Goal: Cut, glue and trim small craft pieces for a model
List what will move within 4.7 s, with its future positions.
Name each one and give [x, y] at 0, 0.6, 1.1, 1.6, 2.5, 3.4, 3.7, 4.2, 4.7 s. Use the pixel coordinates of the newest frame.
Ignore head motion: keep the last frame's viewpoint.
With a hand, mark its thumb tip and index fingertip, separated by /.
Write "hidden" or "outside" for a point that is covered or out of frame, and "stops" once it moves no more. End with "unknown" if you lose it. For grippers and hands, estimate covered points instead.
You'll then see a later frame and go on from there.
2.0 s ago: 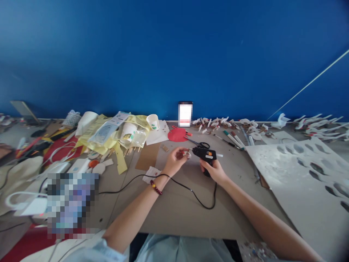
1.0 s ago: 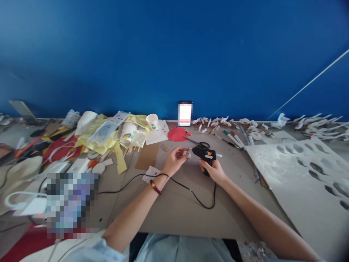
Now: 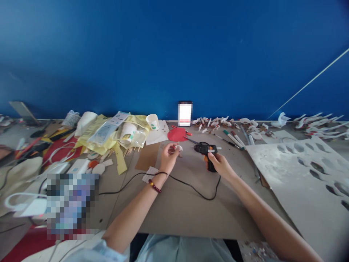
black hot glue gun: [208, 151] [198, 166] [200, 169] stops
tiny craft piece: [180, 156] [180, 156] [180, 156] [181, 154] [190, 143] [187, 145] stops
left hand: [181, 147]/[177, 146] [178, 146]/[175, 144] [178, 147]/[176, 144] [176, 145]/[174, 143] [184, 148]/[182, 145] stops
right hand: [208, 152]/[204, 159] [200, 162]/[206, 175] [191, 157]/[189, 157] [183, 156]/[181, 156] [189, 142]/[190, 144] [187, 146]/[188, 143] stops

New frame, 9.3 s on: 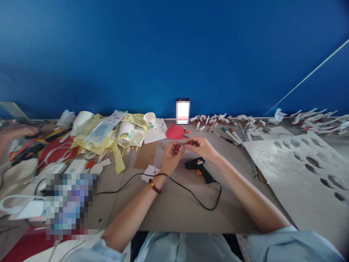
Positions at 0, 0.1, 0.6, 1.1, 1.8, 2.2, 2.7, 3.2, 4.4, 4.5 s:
left hand: [184, 149]/[182, 144] [185, 149]/[181, 145] [185, 150]/[182, 146] [185, 148]/[181, 144] [182, 145]/[177, 146] [176, 144]/[174, 145] [179, 144]/[181, 146] [185, 149]/[181, 144] [184, 148]/[181, 146] [184, 148]/[181, 147]
right hand: [185, 146]/[185, 146] [185, 145]/[184, 146] [185, 146]/[185, 147] [188, 142]/[187, 143] [189, 143]/[188, 143] [192, 141]/[191, 143] [191, 143]/[189, 144] [187, 146]/[185, 146] [210, 161]/[218, 170] [205, 169]/[214, 173]

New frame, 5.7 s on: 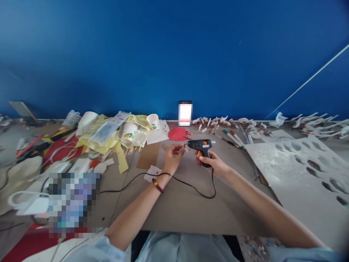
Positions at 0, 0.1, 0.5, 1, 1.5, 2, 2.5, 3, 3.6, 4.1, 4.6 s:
right hand: [199, 157]/[197, 155] [201, 154]/[198, 155] [205, 152]/[200, 155] [204, 153]/[200, 158] [200, 156]/[200, 164] [199, 157]/[200, 169] [199, 157]/[201, 169] [199, 157]/[201, 170] [199, 157]/[200, 167] [198, 157]/[200, 168] [204, 151]/[200, 159]

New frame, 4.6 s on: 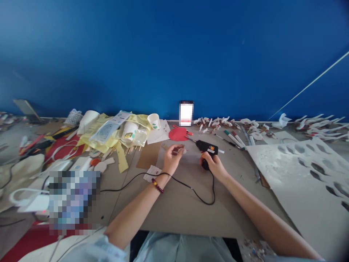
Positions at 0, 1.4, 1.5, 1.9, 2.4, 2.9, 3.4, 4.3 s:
black hot glue gun: [208, 149] [196, 167] stops
small white craft model: [184, 150] [177, 145] [177, 145] [176, 146] [180, 147] [183, 147] stops
tiny craft piece: hidden hidden hidden [183, 146] [188, 142] [185, 143] stops
left hand: [184, 149]/[183, 147] [177, 144]/[176, 144] [177, 144]/[175, 144] [176, 144]/[175, 143] [180, 146]/[179, 145] [182, 147]/[181, 146] stops
right hand: [204, 152]/[200, 160] [191, 149]/[189, 149] [186, 148]/[184, 147] [185, 147]/[184, 148] [189, 142]/[189, 143] [185, 145]/[187, 142] [186, 145]/[187, 144] [186, 146]/[186, 145]

